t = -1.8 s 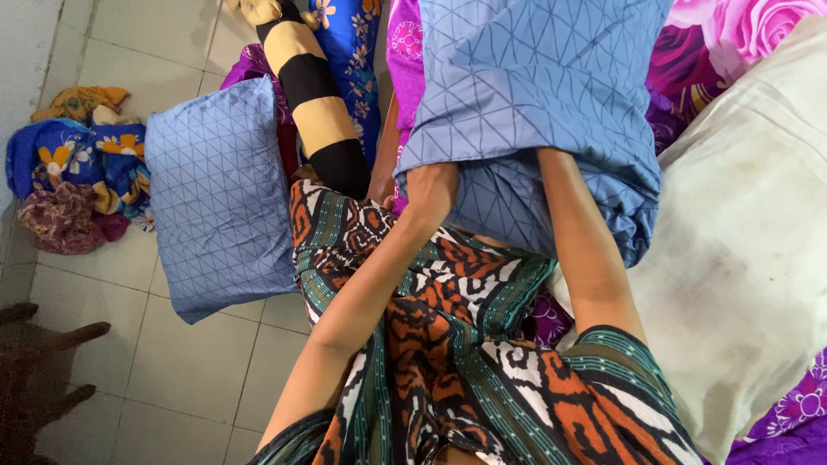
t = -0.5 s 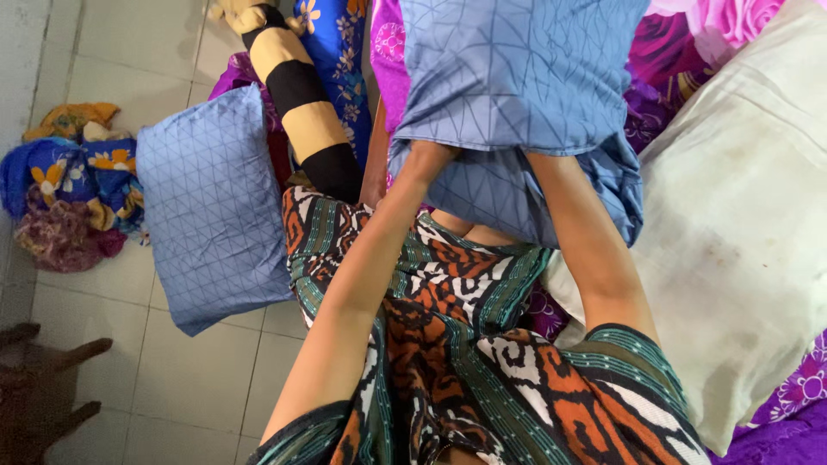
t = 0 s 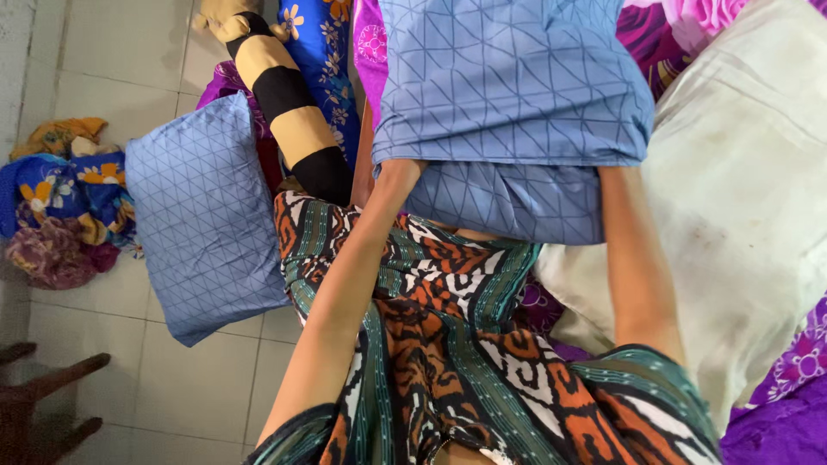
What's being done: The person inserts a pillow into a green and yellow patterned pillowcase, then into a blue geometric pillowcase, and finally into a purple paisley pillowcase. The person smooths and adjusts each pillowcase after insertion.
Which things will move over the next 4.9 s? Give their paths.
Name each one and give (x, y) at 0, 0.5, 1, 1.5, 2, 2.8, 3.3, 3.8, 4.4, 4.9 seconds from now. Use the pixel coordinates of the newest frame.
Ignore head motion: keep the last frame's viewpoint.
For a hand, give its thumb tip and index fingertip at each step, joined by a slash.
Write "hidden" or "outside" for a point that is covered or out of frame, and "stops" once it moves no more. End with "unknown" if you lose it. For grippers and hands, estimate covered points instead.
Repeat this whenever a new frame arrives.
pillow in blue geometric pillowcase: (510, 97) (521, 128) (530, 142) (534, 146) (518, 140) (540, 157) (520, 155) (512, 145) (502, 124) (511, 127)
left hand: (433, 130)/(428, 116) (477, 211)/(476, 193) (581, 213)/(576, 192) (597, 198)/(599, 177) (574, 195)/(582, 172) (415, 216)/(420, 207) (371, 222)/(367, 196) (385, 217)/(382, 189) (401, 223)/(394, 198) (389, 226)/(388, 194)
right hand: (579, 95)/(589, 79) (608, 171)/(620, 153) (634, 210)/(646, 188) (645, 205)/(658, 181) (623, 246)/(632, 222) (651, 248)/(642, 245) (600, 281)/(596, 271) (453, 238)/(474, 212) (468, 118)/(476, 104) (534, 198)/(543, 174)

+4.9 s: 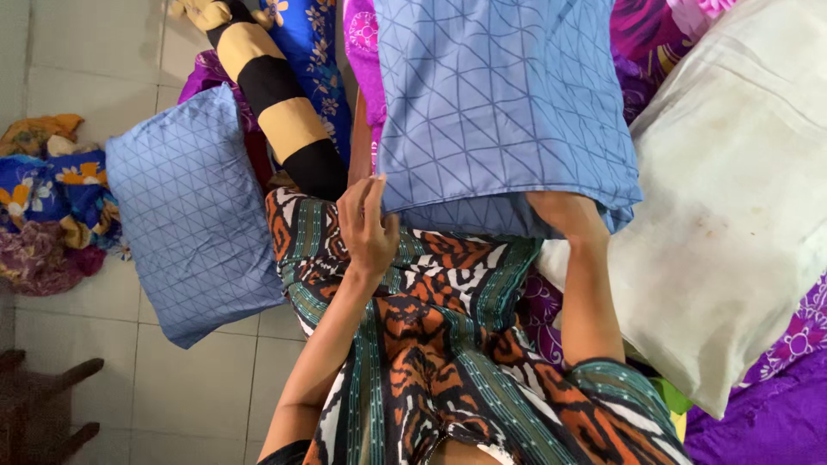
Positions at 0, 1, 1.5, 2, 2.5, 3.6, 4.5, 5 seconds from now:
pillow in blue geometric pillowcase: (501, 103) (514, 115) (510, 115) (501, 110) (508, 108) (515, 128) (510, 114) (588, 51)
left hand: (383, 209)/(380, 177) (518, 209)/(543, 174) (562, 194)/(595, 158) (569, 220)/(607, 184) (564, 225)/(600, 196) (398, 221)/(408, 210) (402, 226)/(395, 201) (381, 193)/(380, 186)
right hand: (528, 175)/(536, 151) (545, 210)/(565, 164) (550, 247)/(548, 240) (580, 174)/(590, 148) (586, 145)/(600, 113) (588, 208)/(606, 176) (493, 194)/(477, 167) outside

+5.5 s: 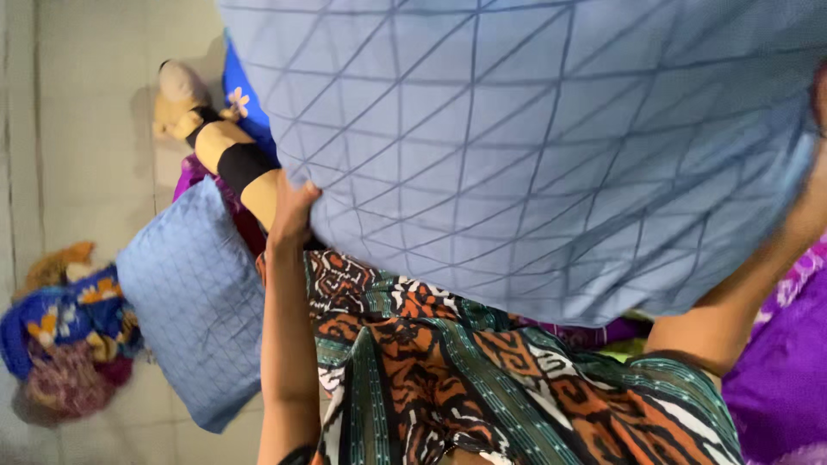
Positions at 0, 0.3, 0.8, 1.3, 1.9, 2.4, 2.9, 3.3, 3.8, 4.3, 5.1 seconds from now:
pillow in blue geometric pillowcase: (530, 149) (584, 174) (591, 165) (669, 167) (639, 173) (597, 176) (809, 256) outside outside (745, 315) (745, 315)
purple paisley pillowcase: (458, 28) (458, 28) (458, 28) (458, 28) (458, 28) (458, 28) (458, 28) (458, 28) (458, 28) (458, 28) (409, 60)
left hand: (315, 180)/(309, 146) (414, 202)/(396, 173) (388, 170)/(380, 156) (511, 155)/(496, 97) (415, 196)/(394, 165) (391, 244)/(386, 221) (478, 233)/(468, 182) (740, 386)/(751, 349) (675, 428)/(680, 384) (609, 249)/(612, 219) (436, 162)/(437, 153)
right hand: (768, 96)/(794, 94) (731, 137)/(743, 144) (689, 171)/(723, 146) (615, 164)/(654, 126) (696, 198)/(724, 202) (682, 213)/(698, 205) (783, 314)/(796, 309) outside outside (810, 229)/outside (471, 101)/(474, 86)

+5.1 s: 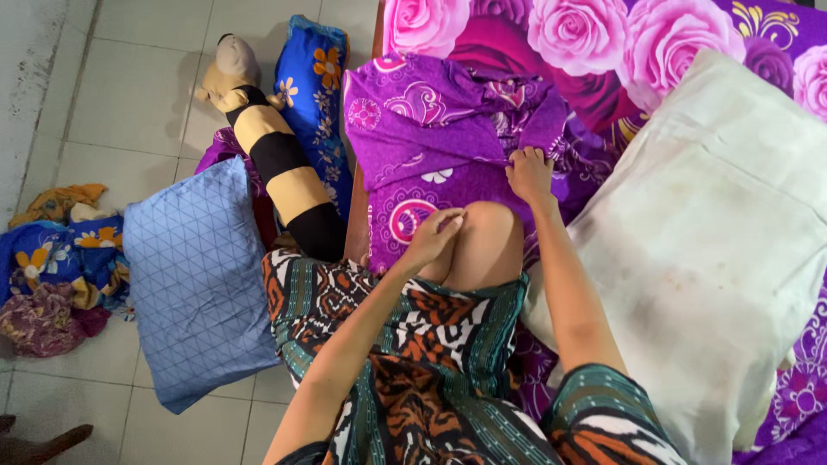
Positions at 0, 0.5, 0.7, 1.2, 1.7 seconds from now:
purple paisley pillowcase: (459, 116) (455, 143) (458, 164) (426, 215) (435, 265)
left hand: (457, 222)/(460, 212) (354, 167)/(374, 164) (331, 133)/(343, 128) (176, 125)/(197, 110) (297, 233)/(276, 223)
right hand: (506, 171)/(514, 158) (525, 191)/(529, 185) (558, 206)/(559, 182) (608, 417)/(591, 376) (417, 386)/(404, 365)

